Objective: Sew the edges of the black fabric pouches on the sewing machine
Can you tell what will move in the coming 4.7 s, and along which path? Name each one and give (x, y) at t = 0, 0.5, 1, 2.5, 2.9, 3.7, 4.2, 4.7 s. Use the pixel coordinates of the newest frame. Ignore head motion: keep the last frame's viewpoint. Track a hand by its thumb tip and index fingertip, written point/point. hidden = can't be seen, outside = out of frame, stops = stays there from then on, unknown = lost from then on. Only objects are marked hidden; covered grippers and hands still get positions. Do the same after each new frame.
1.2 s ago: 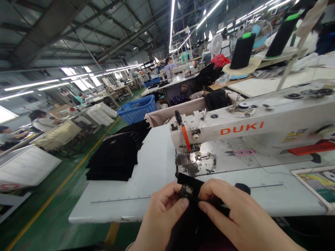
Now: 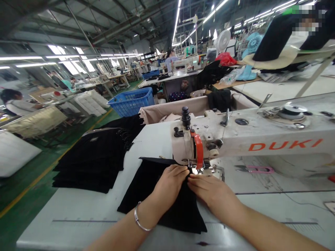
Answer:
black fabric zipper pouch: (161, 197) (159, 197) (160, 194) (162, 191) (161, 191) (159, 179) (163, 179) (164, 179)
left hand: (184, 179)/(193, 173) (184, 181)/(192, 172) (183, 179)/(191, 172) (185, 222)/(198, 208) (191, 219)/(201, 198) (187, 206)/(198, 187) (183, 205)/(190, 203) (187, 214)/(198, 212)
right hand: (196, 189)/(186, 186) (197, 191)/(187, 187) (198, 192)/(186, 187) (208, 240)/(199, 241) (206, 240)/(198, 240) (201, 215)/(195, 218) (202, 222)/(197, 223) (205, 224)/(200, 229)

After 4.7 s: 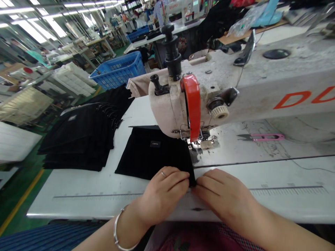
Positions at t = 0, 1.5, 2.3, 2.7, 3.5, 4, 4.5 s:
black fabric zipper pouch: (156, 155) (153, 128) (143, 132) (172, 201) (171, 196) (159, 183) (159, 179)
left hand: (182, 186)/(193, 184) (180, 147)/(185, 147) (155, 143)/(168, 135) (189, 179)/(188, 167) (175, 152)/(184, 144) (139, 214)/(149, 198) (139, 217)/(154, 200)
right hand: (201, 194)/(195, 198) (195, 167)/(188, 154) (207, 149)/(205, 148) (204, 154)/(198, 150) (198, 164)/(186, 155) (196, 184)/(189, 165) (185, 182)/(192, 163)

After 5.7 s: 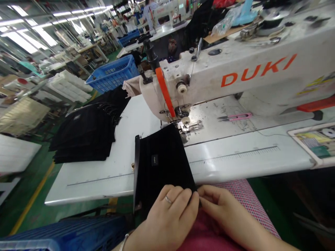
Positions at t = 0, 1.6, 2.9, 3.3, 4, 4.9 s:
black fabric zipper pouch: (163, 171) (160, 157) (155, 119) (154, 115) (149, 117) (158, 163)
left hand: (191, 211)/(198, 197) (181, 176)/(189, 164) (174, 138)/(179, 138) (171, 130)/(176, 131) (164, 133)/(168, 131) (170, 145)/(178, 137)

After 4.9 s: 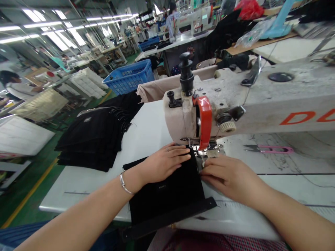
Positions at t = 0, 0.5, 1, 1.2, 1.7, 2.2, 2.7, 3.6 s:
black fabric zipper pouch: (166, 190) (165, 187) (165, 187) (164, 186) (164, 157) (163, 144) (164, 137) (162, 143)
left hand: (182, 168)/(192, 159) (196, 217)/(199, 193) (199, 218)/(205, 195) (202, 220)/(205, 197) (190, 184)/(196, 173) (189, 166)/(193, 156) (186, 159)/(191, 158) (189, 156)/(193, 156)
right hand: (206, 175)/(201, 176) (220, 202)/(223, 217) (224, 204)/(229, 221) (214, 181)/(199, 181) (210, 173)/(194, 169) (206, 166)/(197, 160) (207, 154)/(212, 155) (203, 162)/(197, 159)

